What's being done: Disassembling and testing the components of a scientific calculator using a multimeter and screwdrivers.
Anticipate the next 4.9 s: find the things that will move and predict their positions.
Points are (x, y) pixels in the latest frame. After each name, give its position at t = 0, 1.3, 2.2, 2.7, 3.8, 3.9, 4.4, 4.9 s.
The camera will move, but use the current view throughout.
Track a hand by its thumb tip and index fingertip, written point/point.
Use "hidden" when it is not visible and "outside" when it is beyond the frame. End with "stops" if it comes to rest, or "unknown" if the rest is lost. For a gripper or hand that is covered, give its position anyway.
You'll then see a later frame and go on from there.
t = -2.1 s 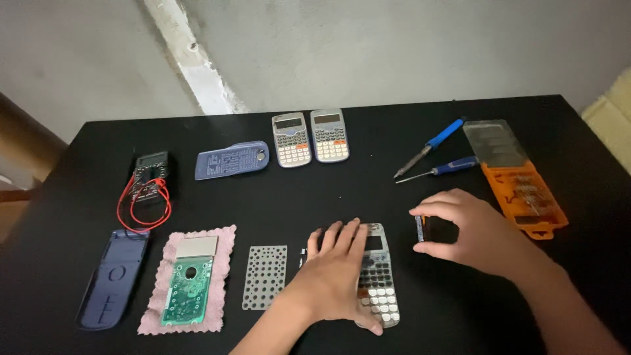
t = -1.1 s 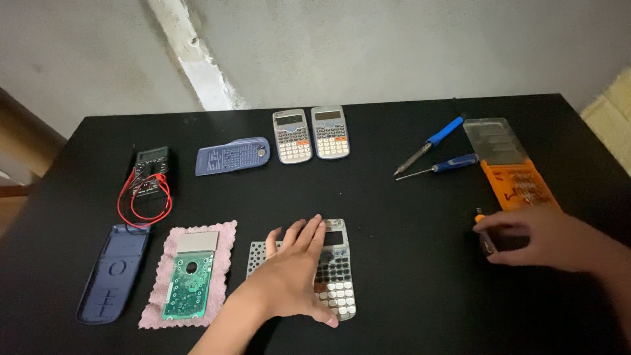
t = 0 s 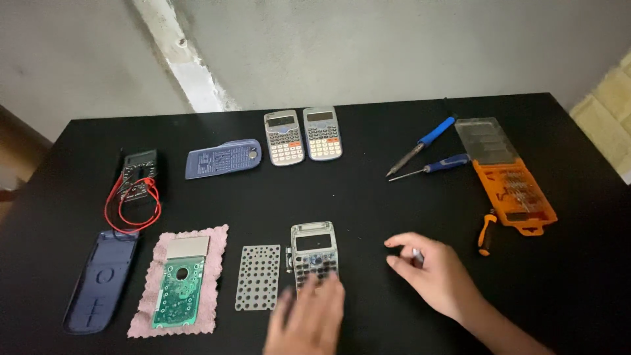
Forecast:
AAA battery: (417, 255) (353, 240) (402, 278) (402, 283) (402, 283) (402, 283) hidden hidden
small black button piece: hidden hidden hidden hidden hidden (334, 247) (360, 249) (369, 289)
left hand: (326, 335)/(342, 288) (339, 333)/(343, 313) (342, 340)/(349, 314) (268, 294)/(267, 277) (320, 259)/(320, 249) (331, 254)/(334, 248) (350, 257)/(368, 256) (363, 290)/(366, 307)
right hand: (393, 266)/(386, 250) (350, 250)/(342, 234) (405, 292)/(394, 251) (414, 273)/(407, 245) (421, 261)/(411, 246) (410, 265)/(403, 248) (371, 264)/(364, 244) (385, 302)/(371, 286)

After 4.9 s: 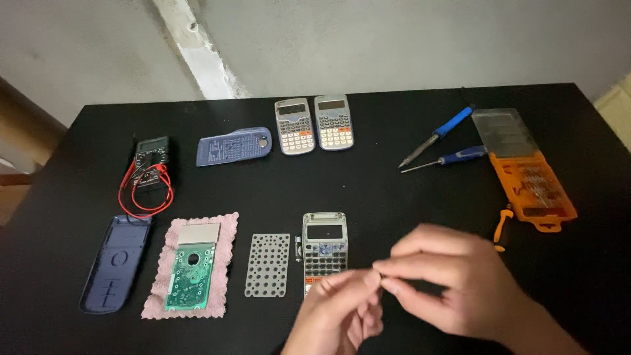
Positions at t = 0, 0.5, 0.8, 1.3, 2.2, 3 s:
small black button piece: (378, 274) (369, 302) (359, 305) (355, 238) hidden hidden
left hand: (372, 276)/(374, 293) (363, 309)/(361, 328) (358, 311)/(355, 331) (355, 327)/(354, 312) (327, 287)/(333, 295) (326, 287)/(332, 283)
right hand: (394, 288)/(380, 271) (385, 313)/(377, 305) (375, 317)/(363, 311) (366, 248)/(362, 241) (342, 291)/(332, 288) (337, 289)/(335, 290)

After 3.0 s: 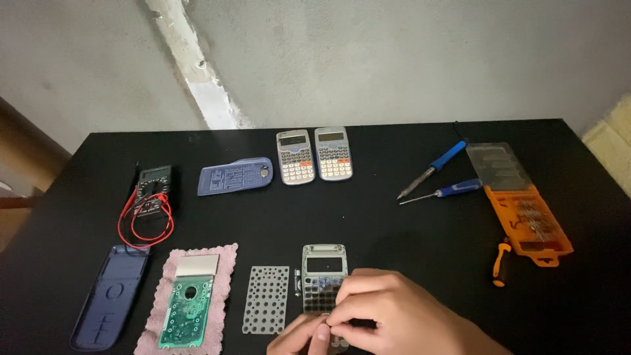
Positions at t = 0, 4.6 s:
left hand: (326, 326)/(332, 321) (382, 352)/(382, 346)
right hand: (338, 330)/(336, 332) (312, 279)/(308, 284)

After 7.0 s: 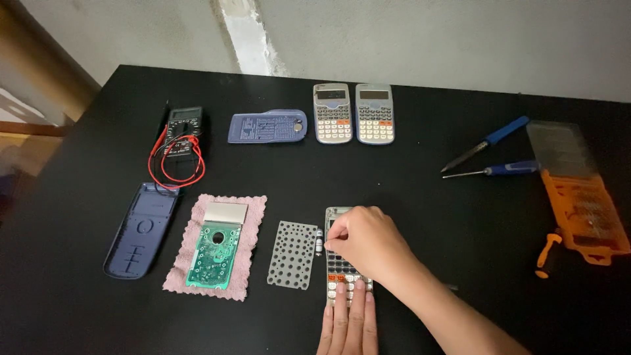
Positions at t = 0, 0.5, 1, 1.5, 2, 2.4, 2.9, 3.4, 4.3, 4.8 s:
left hand: (368, 313)/(369, 294) (367, 311)/(368, 293) (367, 312)/(369, 293) (368, 314)/(368, 293) (368, 315)/(368, 293) (368, 313)/(371, 293) (365, 309)/(368, 295) (381, 266)/(386, 250) (315, 144)/(315, 142) (274, 126)/(271, 129)
right hand: (335, 245)/(333, 244) (339, 239)/(338, 240) (340, 241)/(341, 249) (341, 237)/(339, 239) (341, 242)/(344, 251) (376, 201)/(372, 190) (421, 209)/(415, 191) (413, 215)/(411, 203) (431, 224)/(425, 200) (519, 220)/(520, 202)

